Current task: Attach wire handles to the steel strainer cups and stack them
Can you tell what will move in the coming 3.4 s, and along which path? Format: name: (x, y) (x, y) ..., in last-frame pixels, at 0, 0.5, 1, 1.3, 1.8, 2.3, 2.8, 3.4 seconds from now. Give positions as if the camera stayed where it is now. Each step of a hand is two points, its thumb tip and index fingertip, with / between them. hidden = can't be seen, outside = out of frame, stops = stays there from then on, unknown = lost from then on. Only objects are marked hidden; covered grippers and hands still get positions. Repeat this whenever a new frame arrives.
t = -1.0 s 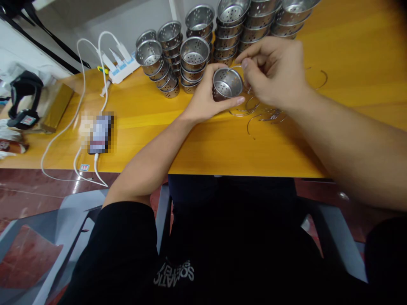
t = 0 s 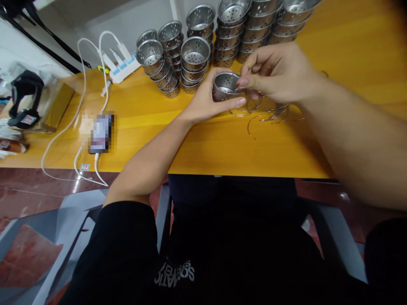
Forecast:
perforated steel strainer cup: (226, 86) (226, 86) (223, 83) (223, 82) (222, 81) (224, 66) (197, 34) (192, 37)
curved wire handle: (240, 82) (233, 86) (225, 86) (225, 86) (224, 87) hidden hidden hidden
left hand: (235, 98)/(232, 73) (235, 96)/(230, 74) (233, 90)/(228, 64) (231, 94)/(229, 63) (232, 92)/(227, 61) (232, 88)/(221, 45) (206, 49)/(177, 4) (195, 51)/(168, 12)
right hand: (236, 92)/(241, 84) (224, 98)/(239, 86) (232, 82)/(233, 77) (231, 100)/(225, 90) (230, 94)/(221, 88) (243, 66)/(241, 53) (241, 68)/(235, 64) (234, 73)/(232, 68)

